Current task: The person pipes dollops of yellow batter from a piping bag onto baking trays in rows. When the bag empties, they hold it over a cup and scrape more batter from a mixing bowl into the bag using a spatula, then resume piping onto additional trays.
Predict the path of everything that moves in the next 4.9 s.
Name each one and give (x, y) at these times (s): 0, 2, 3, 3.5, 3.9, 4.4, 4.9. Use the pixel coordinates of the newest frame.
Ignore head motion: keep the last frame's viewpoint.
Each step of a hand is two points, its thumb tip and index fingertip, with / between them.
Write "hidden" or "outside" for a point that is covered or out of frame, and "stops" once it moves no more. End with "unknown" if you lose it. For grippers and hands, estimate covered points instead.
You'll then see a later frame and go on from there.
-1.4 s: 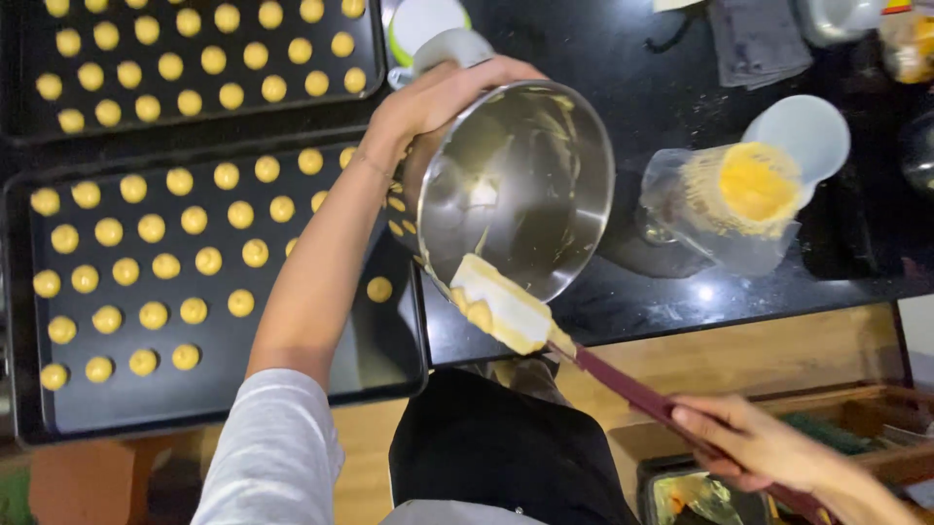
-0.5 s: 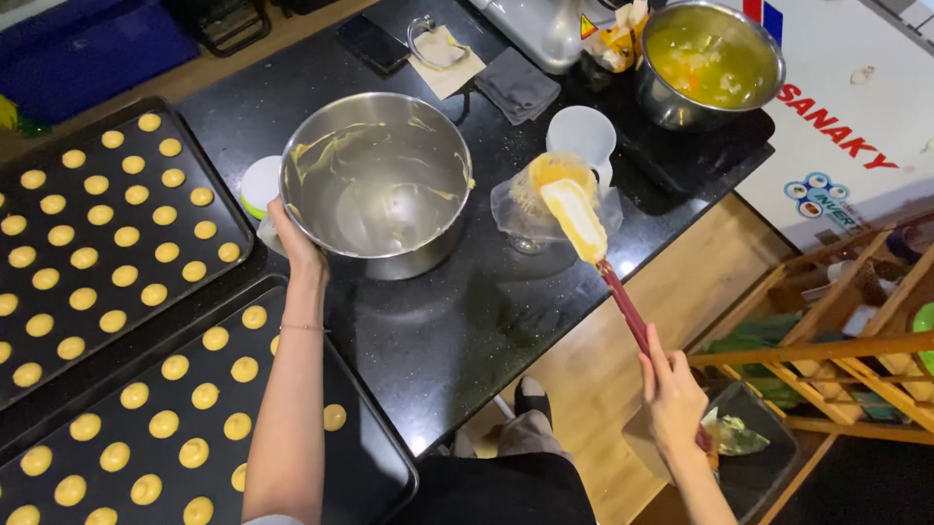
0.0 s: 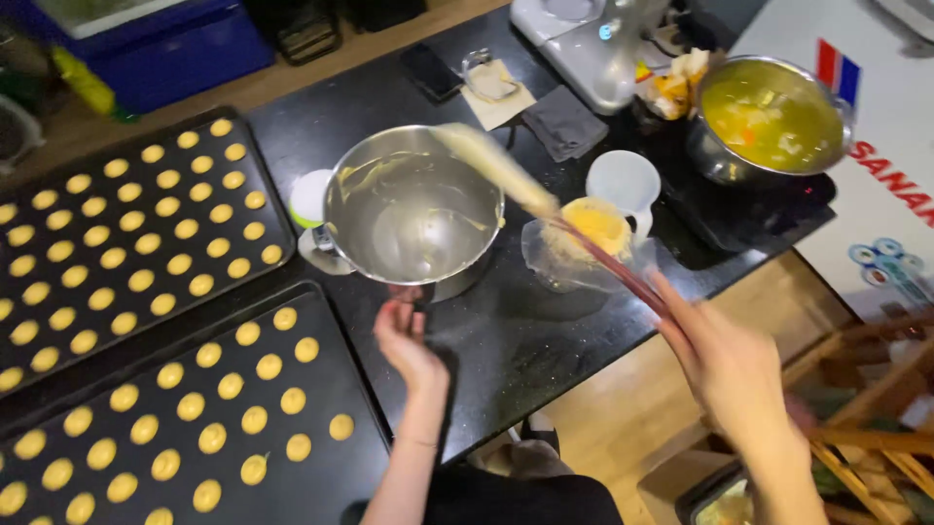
spatula with dark red handle: (572, 233) (461, 261) (461, 261) (461, 261) hidden hidden hidden
piping bag of yellow batter: (587, 242) outside (422, 94) (384, 193) (277, 401) outside outside
left hand: (384, 313)/(396, 304) outside outside (439, 151)/(411, 129) outside outside outside

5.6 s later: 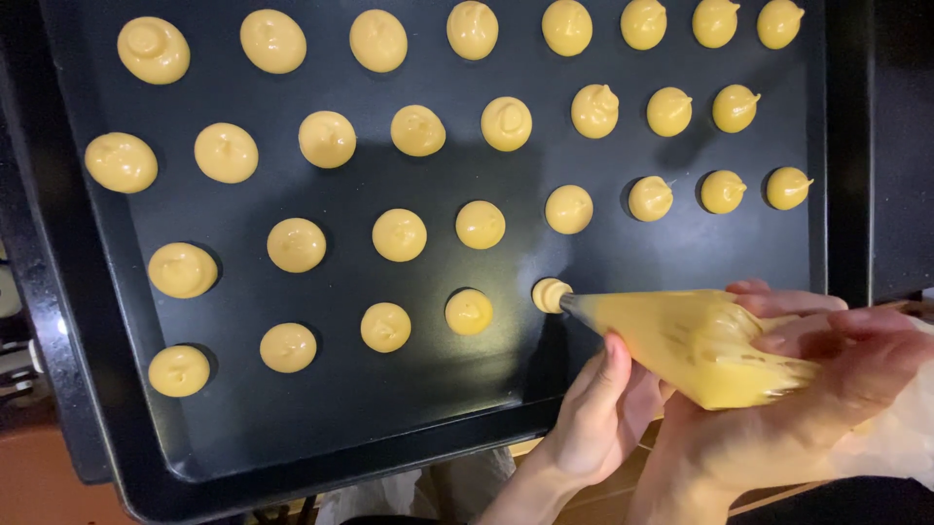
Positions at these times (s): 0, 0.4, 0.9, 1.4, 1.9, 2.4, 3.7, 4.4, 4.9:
piping bag of yellow batter: (708, 344) (711, 331) (726, 319) (786, 317) (801, 321) (822, 302) (872, 308) (892, 286) (919, 289)
left hand: (613, 338)/(679, 309) (626, 363)/(673, 299) (694, 396)/(697, 296) (696, 315)/(751, 293) (716, 318)/(773, 295) (752, 340)/(771, 278) (790, 304)/(842, 290) (881, 328)/(869, 260) (839, 290)/(887, 276)
right hand: (888, 376)/(821, 341) (914, 342)/(842, 303) (912, 301)/(851, 278) outside/(883, 306) outside/(906, 321) outside outside outside outside

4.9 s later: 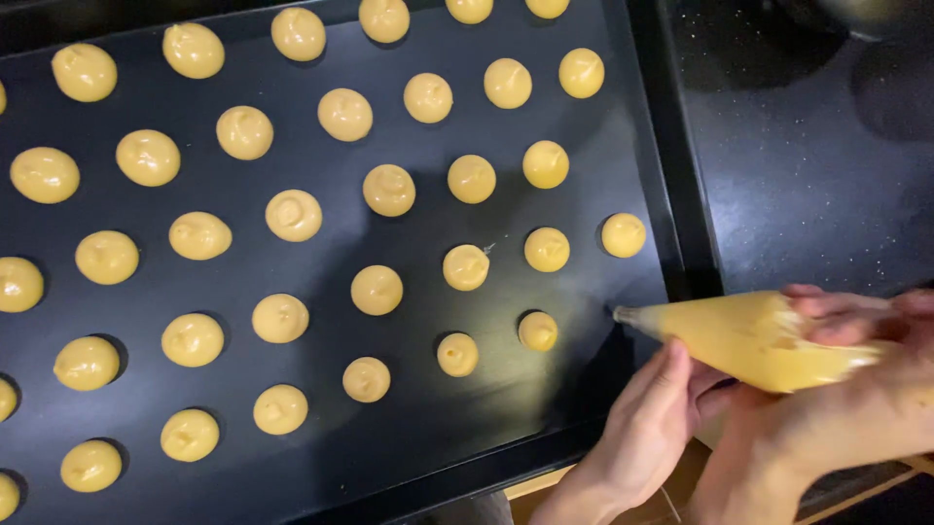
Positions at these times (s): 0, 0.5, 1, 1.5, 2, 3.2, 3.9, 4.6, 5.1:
piping bag of yellow batter: (759, 338) (754, 338) (766, 327) (855, 349) outside outside outside outside outside
left hand: (673, 345)/(731, 323) (675, 342)/(737, 325) (705, 355)/(735, 307) (804, 411)/(815, 319) outside/(362, 471) outside outside outside outside
right hand: (933, 355)/(880, 313) (924, 334)/(870, 325) outside/(898, 304) outside unknown

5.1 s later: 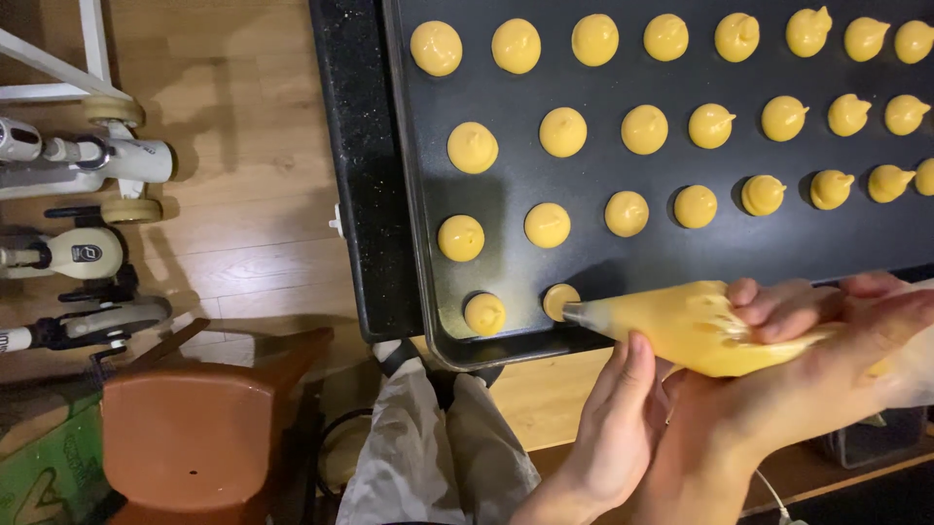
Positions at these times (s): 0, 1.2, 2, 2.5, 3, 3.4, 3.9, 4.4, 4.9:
piping bag of yellow batter: (698, 327) (755, 330) (778, 317) (794, 316) (807, 315) (821, 306) (864, 312) stops
left hand: (634, 337)/(692, 306) (698, 324)/(766, 316) (720, 322)/(770, 296) (743, 312)/(809, 305) (750, 316)/(813, 307) (772, 321)/(802, 291) (817, 312)/(864, 302) (807, 311)/(870, 314) (815, 310)/(855, 294)
right hand: (927, 325)/(843, 312) (930, 341)/(863, 328) outside outside/(923, 300) outside outside outside outside outside

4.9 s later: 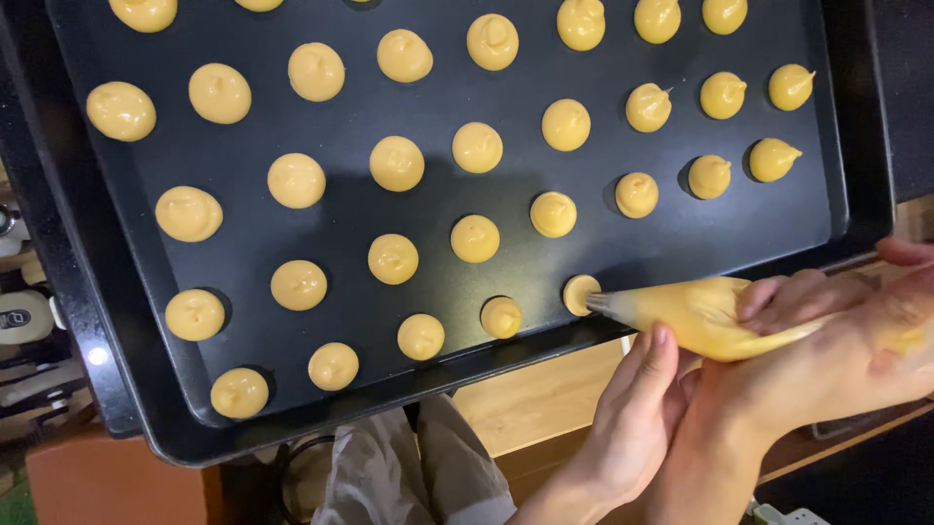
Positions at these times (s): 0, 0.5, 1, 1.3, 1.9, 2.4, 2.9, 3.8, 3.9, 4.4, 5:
piping bag of yellow batter: (712, 316) (711, 314) (706, 291) (732, 276) hidden (924, 347) (918, 242) (798, 270) (791, 271) (780, 279) (779, 266)
left hand: (658, 328)/(714, 299) (670, 333)/(722, 309) (658, 339)/(695, 286) (642, 351)/(689, 311) unknown
right hand: (927, 289)/(860, 274) (923, 307)/(872, 263) (916, 218)/(831, 194) (908, 214)/(848, 201) unknown

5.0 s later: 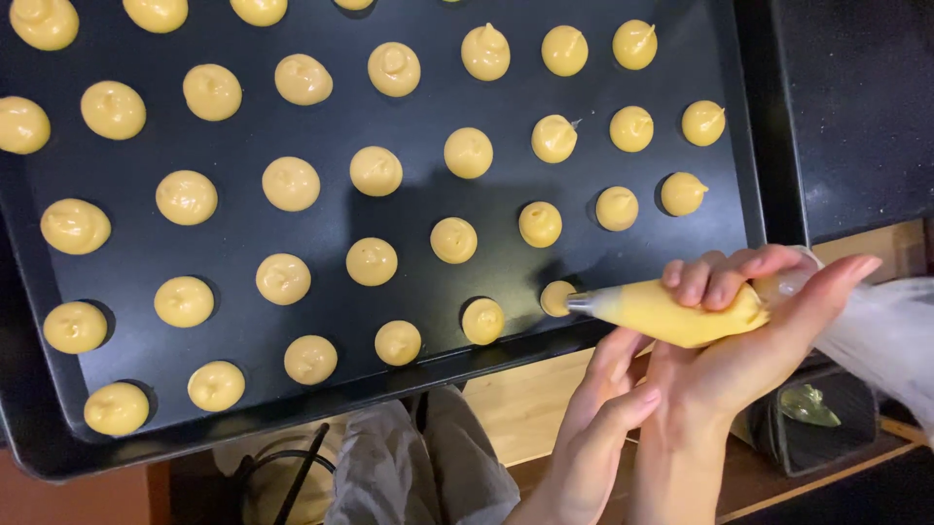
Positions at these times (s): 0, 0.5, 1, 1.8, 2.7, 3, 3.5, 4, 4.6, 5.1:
piping bag of yellow batter: (686, 312) (796, 322) (751, 303) (766, 296) (785, 295) (788, 297) (822, 279) (926, 286) (860, 235) (863, 235)
left hand: (646, 397)/(657, 314) (735, 405)/(740, 311) (738, 375)/(738, 311) (742, 380)/(729, 306) (791, 367)/(781, 314) (796, 371)/(785, 311) (800, 362)/(782, 297) (906, 374)/(860, 286) (857, 324)/(827, 268) (860, 324)/(836, 267)
right hand: (874, 299)/(744, 304) outside/(817, 316) outside/(813, 293) outside/(828, 289) outside/(857, 287) outside/(864, 288) outside/(899, 263) outside outside/(933, 201) outside/(931, 197)

